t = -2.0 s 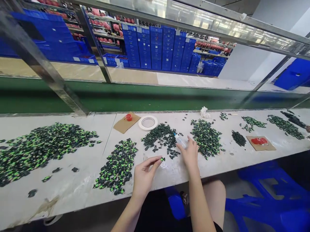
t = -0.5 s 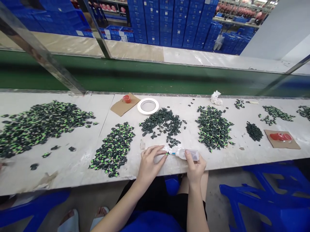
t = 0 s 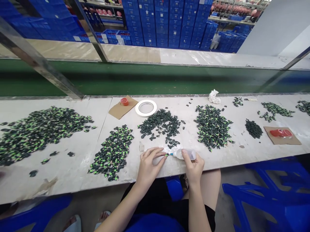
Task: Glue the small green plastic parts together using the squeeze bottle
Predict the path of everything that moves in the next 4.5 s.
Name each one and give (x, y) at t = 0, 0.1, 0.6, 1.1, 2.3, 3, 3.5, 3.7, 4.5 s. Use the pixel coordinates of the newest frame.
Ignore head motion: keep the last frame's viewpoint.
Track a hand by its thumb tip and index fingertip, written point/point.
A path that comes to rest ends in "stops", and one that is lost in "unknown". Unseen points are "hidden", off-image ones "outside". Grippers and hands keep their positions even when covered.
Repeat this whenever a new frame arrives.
clear squeeze bottle with blue tip: (185, 154) (185, 154) (186, 155) (191, 142) (185, 153) stops
small black and bright green plastic part: (167, 155) (167, 154) (167, 155) (167, 155) (167, 160) (183, 168) (195, 172) (196, 174) (200, 187)
tiny dark green plastic piece: hidden hidden hidden hidden (183, 125) (205, 165) (196, 171) (198, 174) (202, 187)
left hand: (165, 156)/(165, 151) (165, 156)/(165, 151) (165, 156)/(165, 150) (164, 158)/(165, 153) (163, 160)/(165, 158) (179, 170)/(181, 166) (191, 175)/(199, 172) (193, 177)/(199, 173) (199, 188)/(203, 188)
right hand: (183, 151)/(181, 155) (183, 150)/(182, 155) (184, 150)/(184, 156) (183, 143)/(194, 140) (182, 130)/(182, 128) (208, 166)/(203, 161) (197, 176)/(194, 169) (199, 178)/(195, 173) (201, 187)/(208, 179)

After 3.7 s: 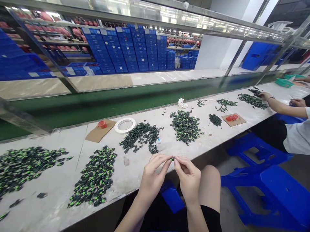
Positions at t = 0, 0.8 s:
small black and bright green plastic part: (172, 159) (177, 166)
tiny dark green plastic piece: (173, 158) (178, 166)
left hand: (170, 161)/(174, 157) (175, 167)/(178, 166)
right hand: (175, 161)/(172, 159) (177, 167)/(182, 160)

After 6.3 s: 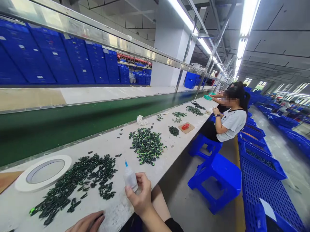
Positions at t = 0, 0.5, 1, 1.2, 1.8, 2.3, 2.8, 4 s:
clear squeeze bottle with blue tip: (130, 179) (131, 176) (133, 174) (132, 172) (141, 173) (130, 180) (128, 181) (127, 182)
small black and bright green plastic part: hidden hidden (110, 210) (104, 209) (104, 207) (105, 205) stops
right hand: (124, 188)/(129, 182) (124, 185)/(129, 180) (124, 181)/(128, 177) (126, 180)/(131, 172) (144, 167)/(140, 167) (129, 174)/(128, 181) (124, 176)/(128, 183) (124, 176)/(128, 184)

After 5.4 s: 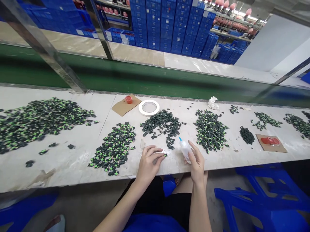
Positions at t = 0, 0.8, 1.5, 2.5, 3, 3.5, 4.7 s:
clear squeeze bottle with blue tip: (186, 150) (184, 154) (189, 153) (187, 138) stops
tiny dark green plastic piece: hidden hidden hidden (172, 147) (168, 149) (165, 153) (164, 156)
right hand: (188, 151)/(187, 143) (184, 149)/(186, 159) (191, 148)/(190, 154) (173, 149)/(170, 146) (172, 152)/(165, 149) (167, 155)/(163, 155) (164, 159)/(167, 157)

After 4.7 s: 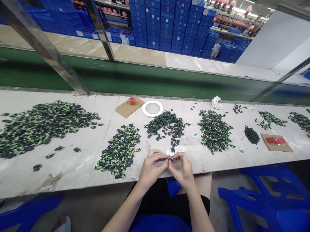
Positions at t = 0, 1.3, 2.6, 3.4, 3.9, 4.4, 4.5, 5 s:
clear squeeze bottle with blue tip: (192, 139) (195, 149) (182, 150) (182, 151) (196, 146) (194, 141) stops
right hand: (170, 161)/(173, 159) (187, 149)/(194, 145) (183, 146)/(181, 151) (183, 147)/(182, 152) (192, 147)/(199, 149) (180, 152)/(187, 148) (174, 154)/(178, 151) (175, 151)/(174, 152)

